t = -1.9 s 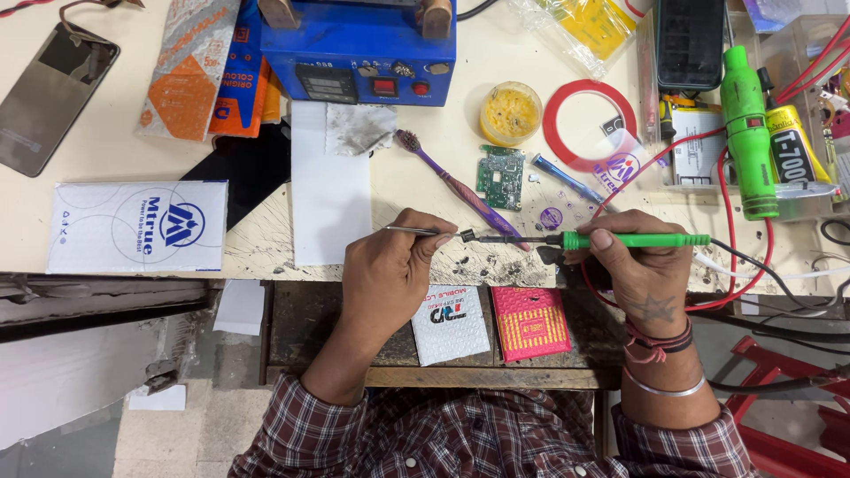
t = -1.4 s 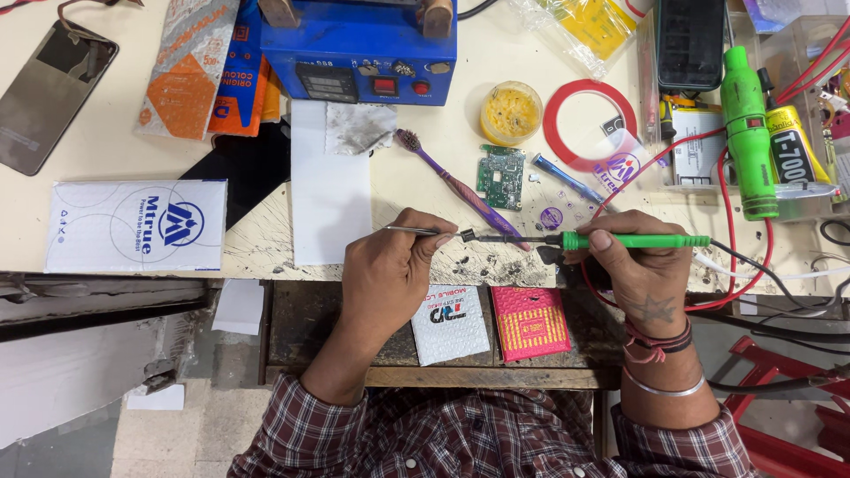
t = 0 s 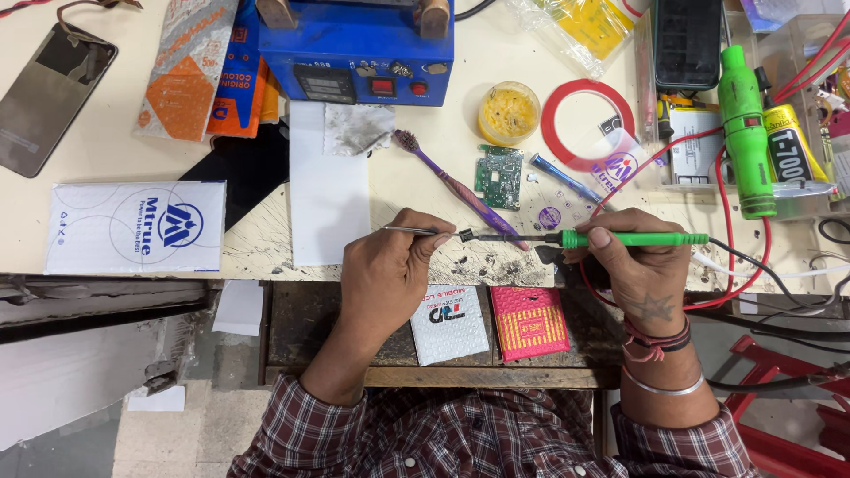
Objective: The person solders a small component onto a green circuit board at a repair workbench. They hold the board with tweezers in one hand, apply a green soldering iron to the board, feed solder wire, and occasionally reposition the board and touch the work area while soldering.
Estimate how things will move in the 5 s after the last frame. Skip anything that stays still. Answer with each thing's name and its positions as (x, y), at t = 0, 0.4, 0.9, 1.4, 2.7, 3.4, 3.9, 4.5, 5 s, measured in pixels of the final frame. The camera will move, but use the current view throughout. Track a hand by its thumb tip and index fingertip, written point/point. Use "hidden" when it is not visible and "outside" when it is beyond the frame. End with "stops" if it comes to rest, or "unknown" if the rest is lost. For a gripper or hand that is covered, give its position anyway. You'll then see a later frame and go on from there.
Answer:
green soldering iron: (616, 239) (619, 235) (621, 236) (623, 241) (616, 235) (613, 226) (610, 223) stops
metal tweezers: (417, 230) (419, 230) (418, 234) (419, 234) (421, 229) (427, 219) (426, 214) (429, 214) (434, 211)
right hand: (592, 232)/(589, 229) (595, 229)/(592, 228) (598, 226)/(593, 228) (598, 228)/(595, 229) (594, 228)/(589, 228) (593, 220)/(585, 218) (591, 214)/(583, 211) (594, 215)/(587, 208) (596, 215)/(590, 205)

